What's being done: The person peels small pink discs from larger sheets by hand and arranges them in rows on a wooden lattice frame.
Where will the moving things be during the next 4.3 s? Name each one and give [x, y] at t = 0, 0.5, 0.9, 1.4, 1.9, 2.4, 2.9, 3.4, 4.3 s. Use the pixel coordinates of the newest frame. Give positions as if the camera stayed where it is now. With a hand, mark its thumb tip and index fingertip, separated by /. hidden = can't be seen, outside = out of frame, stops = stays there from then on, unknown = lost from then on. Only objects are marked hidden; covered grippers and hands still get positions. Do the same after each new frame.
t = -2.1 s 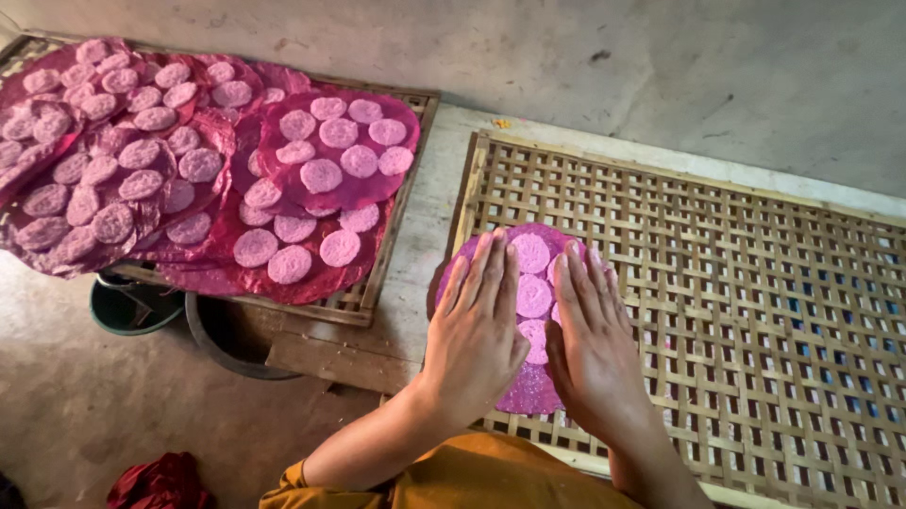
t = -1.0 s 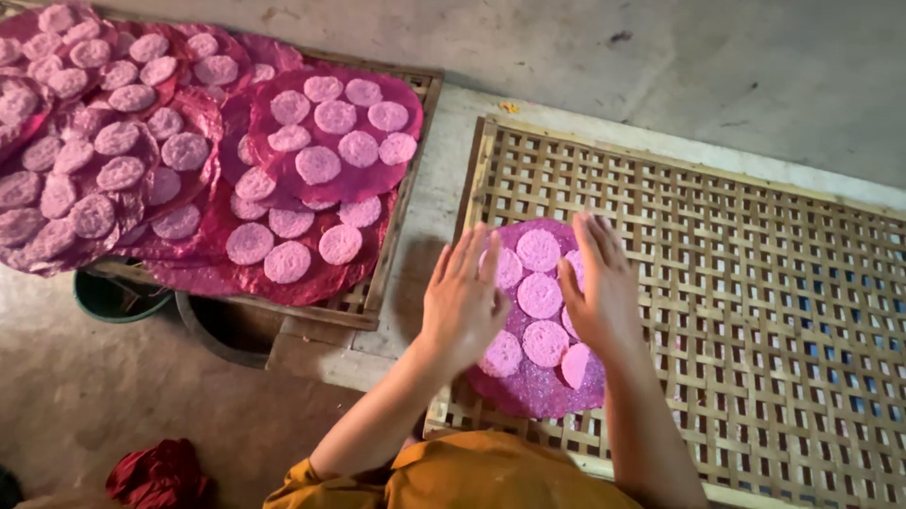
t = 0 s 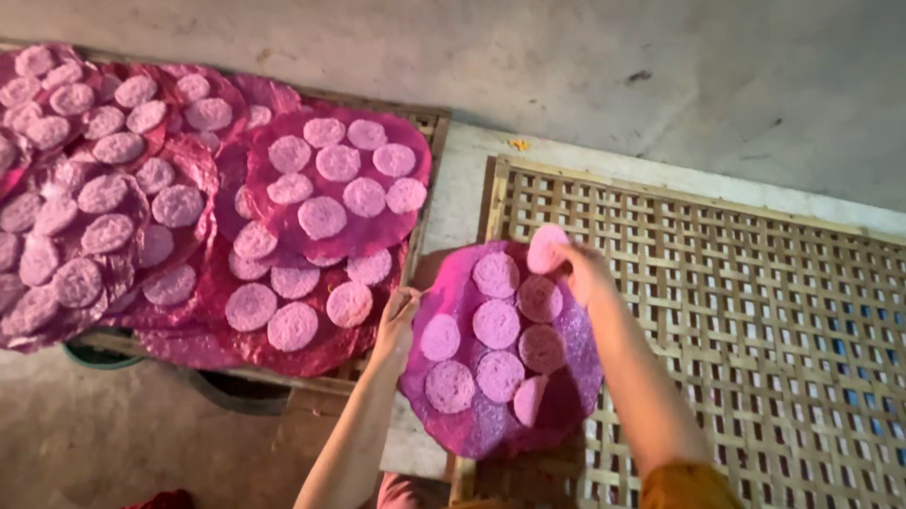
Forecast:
small pink disc: [548, 249] [530, 179] stops
small pink disc: [495, 274] [495, 274] [508, 267] [569, 196] [564, 188] [576, 189] stops
small pink disc: [539, 298] [539, 298] [539, 298] [558, 292] [558, 296] [621, 225] [602, 188] [614, 198] [614, 198]
small pink disc: [542, 348] [542, 348] [542, 348] [542, 348] [542, 348] [542, 348] [561, 344] [621, 328] [657, 208]
small pink disc: [495, 324] [495, 324] [495, 324] [495, 324] [495, 324] [495, 324] [495, 324] [495, 324] [575, 307]
left hand: [419, 299]/[419, 299] [476, 285]/[468, 267] [503, 270]/[489, 258] [548, 298]/[538, 268] [556, 293]/[544, 283] [587, 219]/[587, 210] [545, 342]/[544, 322] [617, 316]/[606, 294] [585, 306]/[577, 283]
right hand: [560, 246]/[556, 241] [540, 175]/[544, 163] [529, 229]/[528, 232] [571, 198]/[566, 191] [567, 193]/[588, 169] [625, 222]/[620, 207] [598, 186]/[604, 168] [630, 309]/[606, 313] [626, 262]/[608, 273]

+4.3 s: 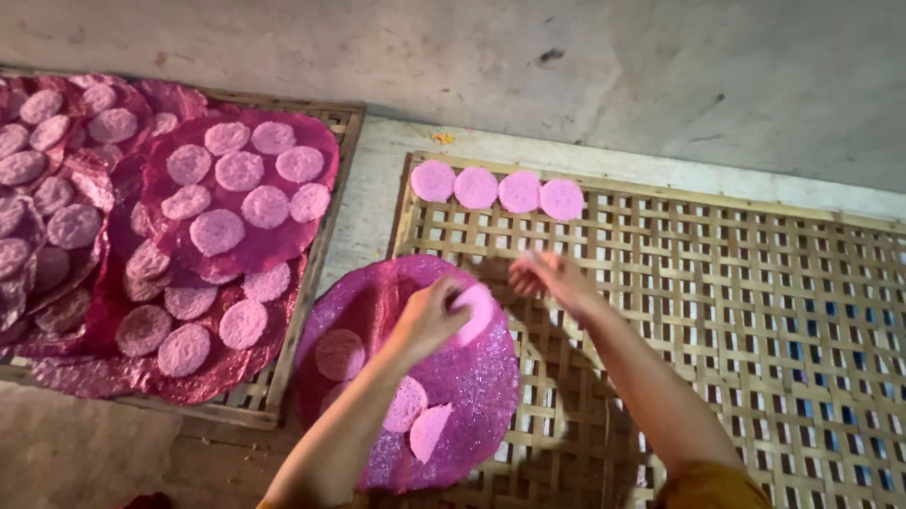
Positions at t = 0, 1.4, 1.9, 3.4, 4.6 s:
small pink disc: [471, 311] [589, 194] stops
small pink disc: [429, 431] [490, 392] [628, 245] [627, 198] [627, 198]
small pink disc: [403, 403] [403, 403] [402, 402] [574, 304] [670, 207]
left hand: [471, 312]/[468, 286] [480, 386]/[477, 371] [389, 398]/[384, 353] [558, 300]/[556, 286] [331, 384]/[320, 359]
right hand: [533, 257]/[522, 267] [515, 381]/[485, 361] [628, 247]/[632, 237] [605, 298]/[571, 289] [660, 222]/[659, 201]

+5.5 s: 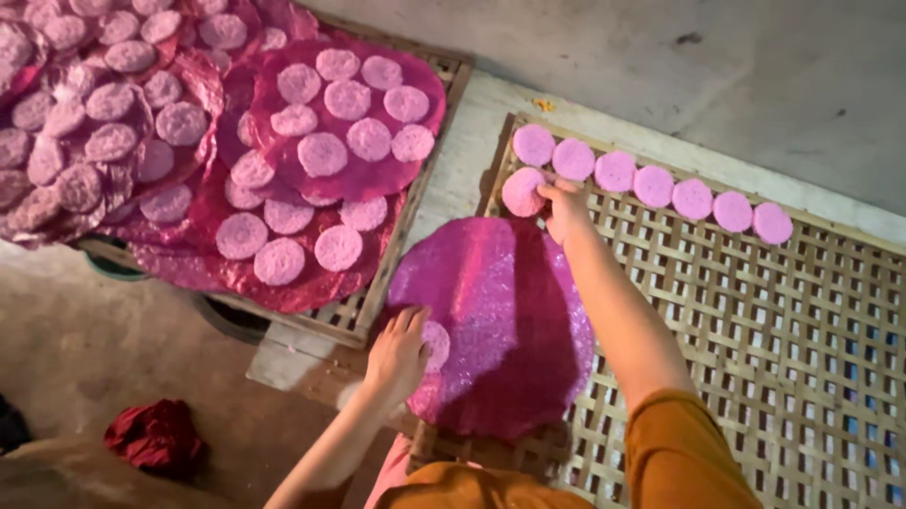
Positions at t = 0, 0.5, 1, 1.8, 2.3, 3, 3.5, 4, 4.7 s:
round magenta plastic sheet: [490, 325] [490, 325] [490, 325] [506, 309] [729, 353] [752, 408] stops
round magenta plastic sheet: [347, 117] [347, 117] [347, 117] [347, 117] [347, 117] [366, 126] [363, 127] [367, 135] [433, 212]
small pink disc: [525, 191] [531, 173] [523, 178] stops
small pink disc: [430, 346] [436, 349] [537, 285] [559, 193] stops
small pink disc: [382, 72] [382, 72] [382, 72] [382, 72] [382, 72] [382, 72] [382, 72] [375, 75] [466, 168]
small pink disc: [337, 64] [337, 64] [337, 64] [337, 64] [337, 64] [337, 64] [337, 64] [333, 69] [429, 148]
small pink disc: [299, 83] [299, 83] [299, 83] [299, 83] [299, 83] [299, 83] [299, 83] [294, 86] [381, 152]
small pink disc: [406, 103] [406, 103] [406, 103] [406, 103] [406, 103] [406, 103] [406, 103] [406, 110] [484, 204]
small pink disc: [347, 99] [347, 99] [347, 99] [347, 99] [347, 99] [347, 99] [347, 99] [348, 108] [429, 191]
small pink disc: [293, 120] [293, 120] [293, 120] [293, 120] [293, 120] [293, 120] [293, 120] [289, 127] [355, 186]
small pink disc: [321, 154] [321, 154] [321, 154] [321, 154] [321, 154] [321, 154] [321, 154] [322, 162] [369, 236]
small pink disc: [368, 139] [368, 139] [368, 139] [368, 139] [368, 139] [368, 139] [368, 139] [368, 146] [422, 234]
small pink disc: [412, 143] [412, 143] [412, 143] [412, 143] [412, 143] [412, 143] [412, 143] [408, 149] [462, 246]
left hand: [425, 346]/[425, 306] [427, 348]/[424, 327] [463, 309]/[457, 285] [446, 325]/[444, 285] [315, 231]/[300, 221] [290, 145]/[269, 130] [271, 126]/[256, 106] [273, 131]/[268, 117] [340, 171]/[337, 158]
right hand: [541, 187]/[535, 172] [531, 180]/[546, 160] [542, 290]/[542, 276] [567, 262]/[592, 243] [820, 398]/[835, 400] [467, 155]/[472, 137] [438, 125]/[452, 106] [433, 122]/[446, 117] [487, 223]/[504, 207]

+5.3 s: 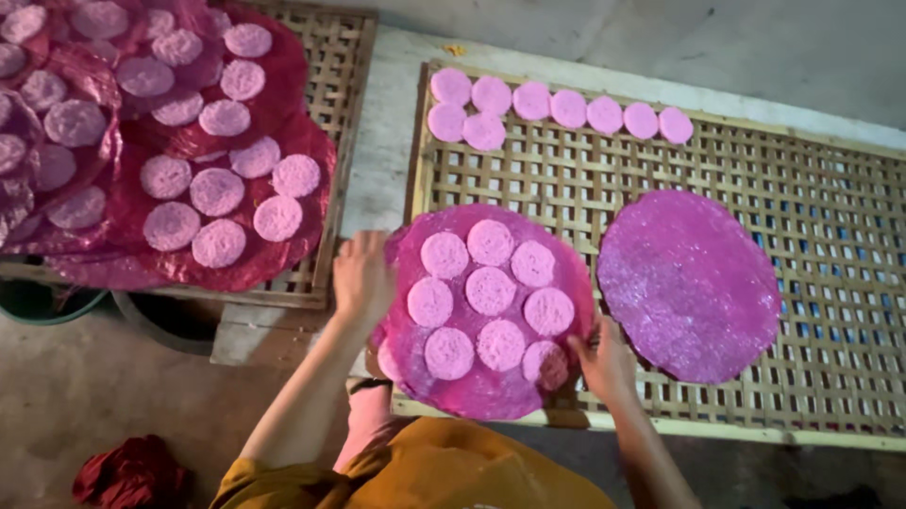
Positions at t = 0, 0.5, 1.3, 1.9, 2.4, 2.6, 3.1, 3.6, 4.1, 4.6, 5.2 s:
small pink disc: [534, 263] [543, 257] [535, 114] [553, 116] stops
small pink disc: [490, 242] [502, 232] [506, 224] [510, 217] [588, 129] [584, 126] [592, 120] stops
small pink disc: [444, 254] [455, 256] [467, 246] [476, 239] [477, 211] [509, 152] [630, 125] stops
small pink disc: [549, 311] [556, 308] [556, 308] [556, 308] [556, 308] [556, 308] [556, 308] [570, 306] [640, 204] [641, 137] [665, 127]
small pink disc: [490, 290] [501, 289] [501, 289] [501, 289] [501, 289] [501, 289] [501, 289] [501, 289] [501, 289] [511, 287] [628, 216]
small pink disc: [430, 301] hidden hidden [464, 290] stops
small pink disc: [449, 353] [476, 353] stops
small pink disc: [501, 344] [527, 336] stops
small pink disc: [545, 363] [575, 345] stops
left hand: [395, 269]/[389, 242] [522, 282]/[535, 250] [522, 106]/[521, 98] [479, 225]/[488, 212] [479, 201]/[484, 192] [514, 150]/[512, 138] [637, 145]/[625, 107] [596, 282]/[594, 267] [683, 197]/[667, 171] [536, 264]/[528, 245] [658, 228]/[641, 211]
right hand: [570, 340]/[591, 322] [547, 285]/[547, 270] [545, 102]/[547, 94] [528, 240]/[519, 227] [604, 127]/[601, 121] [589, 125]/[591, 118] [632, 136]/[627, 128] [629, 127]/[643, 111] [667, 186]/[645, 185] [659, 132]/[668, 116] [662, 206]/[650, 193]

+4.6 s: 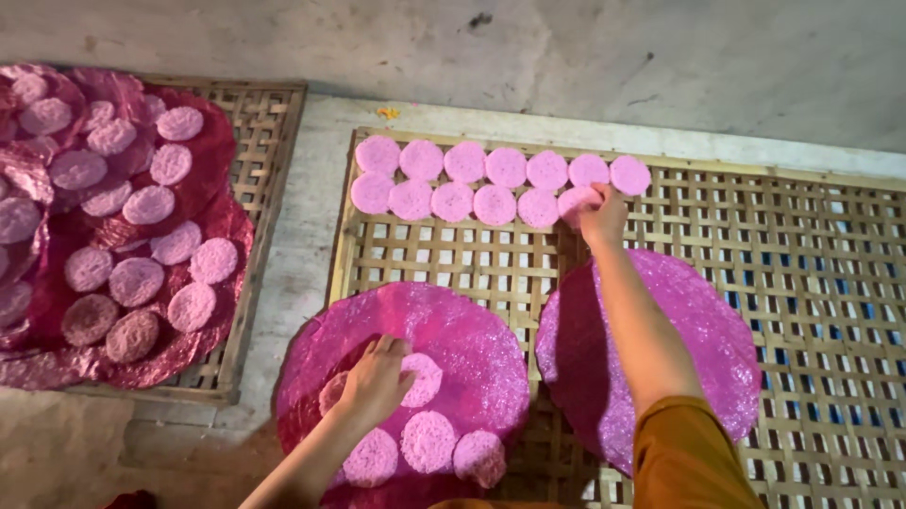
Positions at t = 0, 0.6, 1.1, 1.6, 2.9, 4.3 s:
round magenta plastic sheet: [403, 393] [403, 393] [403, 393] [418, 384] [387, 395] [382, 385]
small pink disc: [418, 379] [546, 301] [624, 208] stops
small pink disc: [337, 396] [337, 396] [337, 396] [337, 396] [390, 225] [379, 235]
small pink disc: [369, 457] [369, 457] [369, 457] [369, 457] [369, 457] [424, 226]
small pink disc: [428, 441] [428, 441] [428, 441] [428, 441] [428, 441] [376, 446]
left hand: [412, 374]/[406, 351] [533, 344]/[520, 320] [352, 352]/[340, 338] [303, 384]/[287, 364] [306, 409]/[292, 375] [358, 454]/[354, 440]
right hand: [587, 204]/[595, 187] [567, 301]/[558, 283] [633, 208]/[640, 191] [488, 319]/[489, 301] [389, 225]/[396, 202] [434, 221]/[436, 204]

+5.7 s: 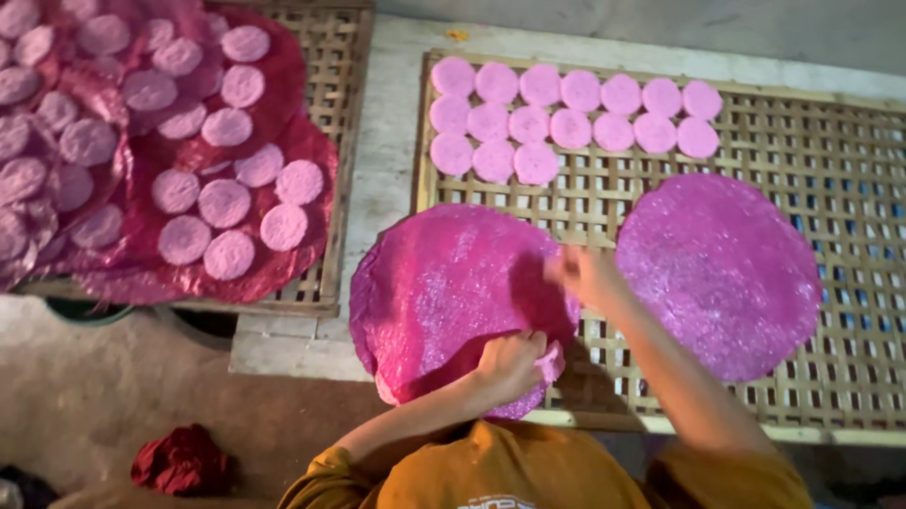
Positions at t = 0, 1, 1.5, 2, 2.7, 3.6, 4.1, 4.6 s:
round magenta plastic sheet: [719, 277] [719, 277] [719, 277] [686, 292] [861, 340] stops
round magenta plastic sheet: [464, 308] [478, 318] [516, 306] [690, 288] [861, 336] stops
round magenta plastic sheet: [365, 332] [385, 292] [435, 367] [473, 341] [499, 323] stops
small pink disc: [549, 363] [582, 171] [588, 182] stops
small pink disc: hidden hidden hidden [521, 290] [533, 276] [624, 184] stops
small pink disc: hidden hidden hidden [463, 261] [463, 261] [484, 257] [656, 207] [682, 187]
small pink disc: hidden hidden hidden [551, 327] [551, 327] [551, 327] [571, 323] [561, 325]
left hand: [540, 367]/[537, 348] [400, 313]/[380, 289] [447, 299]/[438, 272] [501, 307]/[493, 282] [537, 287]/[526, 275] [482, 258]/[468, 247] [589, 323]/[580, 287] [570, 325]/[557, 303]
right hand: [549, 271]/[558, 268] [575, 188]/[590, 164] [631, 261]/[639, 259] [801, 293]/[835, 294] [840, 318]/[838, 310] [635, 181]/[646, 163] [658, 204]/[656, 189] [668, 203]/[675, 192]

